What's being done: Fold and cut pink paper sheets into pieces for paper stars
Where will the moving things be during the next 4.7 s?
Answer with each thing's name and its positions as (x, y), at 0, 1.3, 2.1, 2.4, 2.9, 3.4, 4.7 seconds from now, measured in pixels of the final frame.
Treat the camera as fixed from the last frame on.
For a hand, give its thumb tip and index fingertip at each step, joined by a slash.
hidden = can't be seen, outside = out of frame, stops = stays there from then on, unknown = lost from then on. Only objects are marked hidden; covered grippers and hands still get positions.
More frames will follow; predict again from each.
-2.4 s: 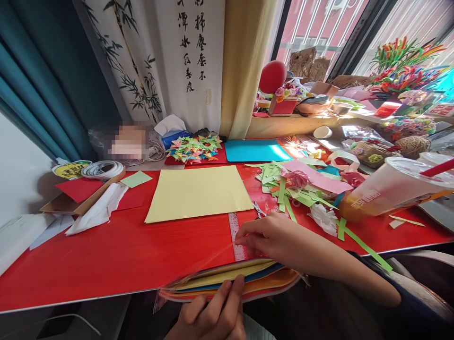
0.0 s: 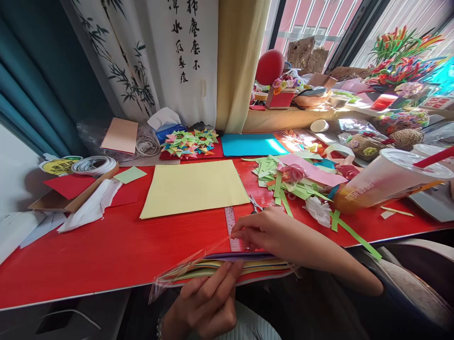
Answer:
plastic pack of colored paper: (226, 269) (230, 268) (237, 260) (225, 266) (219, 267) (216, 272) (231, 276)
pink paper sheets: hidden hidden hidden hidden (234, 242) (231, 246) (235, 259)
left hand: (227, 282)/(227, 306) (225, 273)/(230, 286) (219, 265)/(216, 274) (216, 257)/(206, 263) (226, 258)/(215, 271) (222, 257)/(220, 266) (221, 265)/(221, 272)
right hand: (243, 230)/(235, 243) (263, 313)/(245, 292) (243, 287)/(232, 272) (264, 271)/(259, 259) (264, 248)/(260, 240) (262, 254)/(257, 246) (265, 265)/(260, 254)

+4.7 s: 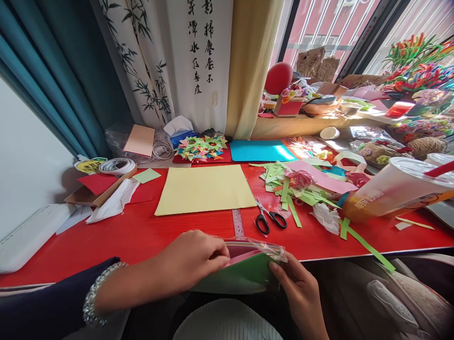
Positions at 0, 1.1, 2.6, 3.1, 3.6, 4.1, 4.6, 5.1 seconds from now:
plastic pack of colored paper: (238, 271) (237, 258) (227, 265) (228, 284) (229, 283) (233, 284) (234, 288) (235, 288)
pink paper sheets: (241, 255) (255, 227) hidden (205, 192) (204, 190) (203, 186) (201, 186) (199, 189)
left hand: (229, 259)/(228, 266) (215, 228)/(216, 243) unknown
right hand: (270, 264)/(266, 254) (268, 263)/(264, 260) (277, 241)/(273, 234) (284, 269)/(270, 272) (282, 276)/(271, 275) (286, 280)/(275, 278) (288, 281)/(274, 281) (288, 284)/(276, 282)

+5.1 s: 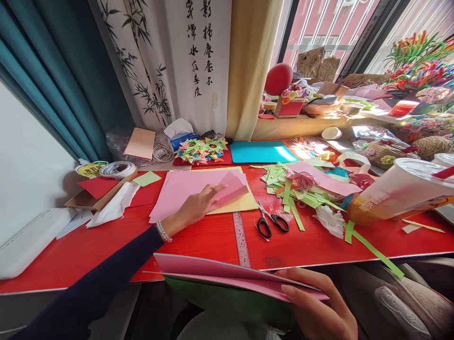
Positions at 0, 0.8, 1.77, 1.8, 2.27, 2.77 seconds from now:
plastic pack of colored paper: (236, 297) (235, 293) (242, 281) (242, 281) (242, 276) (245, 267)
left hand: (216, 199)/(222, 191) (227, 256)/(228, 257) (232, 243)/(231, 247) (233, 243)/(230, 248) (231, 241)/(234, 247) (228, 223)/(235, 233)
right hand: (291, 292)/(278, 291) (290, 279)/(275, 281) (270, 257)/(265, 239) (270, 256)/(265, 238) (270, 258)/(266, 240) (268, 269)/(265, 258)

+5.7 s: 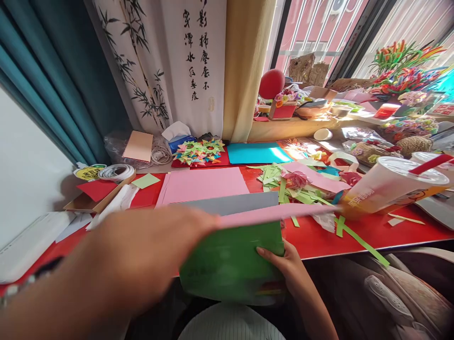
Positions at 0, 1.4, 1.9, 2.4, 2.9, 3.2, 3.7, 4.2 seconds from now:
plastic pack of colored paper: (233, 255) (223, 234) (221, 243) (218, 243) (232, 213) (258, 163) (249, 143) (259, 154)
left hand: (199, 216)/(213, 211) (228, 188)/(236, 167) (228, 192)/(204, 182) (218, 186)/(214, 184) (170, 229)/(185, 211) (209, 213)/(201, 191) (210, 161)/(179, 122) (204, 137)/(187, 112)
right hand: (257, 247)/(255, 241) (259, 252)/(255, 238) (255, 251)/(252, 240) (255, 250)/(251, 238) (301, 235)/(306, 209) (400, 114)/(436, 77) (311, 159)/(326, 128) (335, 148)/(337, 121)

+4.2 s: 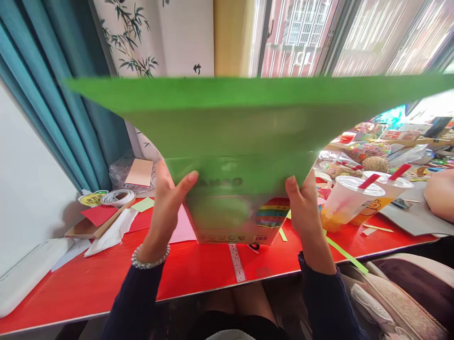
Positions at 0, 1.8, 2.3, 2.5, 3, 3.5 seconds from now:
plastic pack of colored paper: (238, 179) (237, 189) (241, 188) stops
left hand: (199, 171)/(188, 153) (206, 174)/(193, 152) (187, 162)/(192, 147) (174, 161)/(189, 146) (180, 137)/(160, 100) (239, 133)/(232, 123)
right hand: (286, 174)/(288, 156) (282, 167)/(294, 148) (299, 167)/(299, 146) (300, 166)/(293, 144) (281, 170)/(281, 158) (282, 172)/(283, 163)

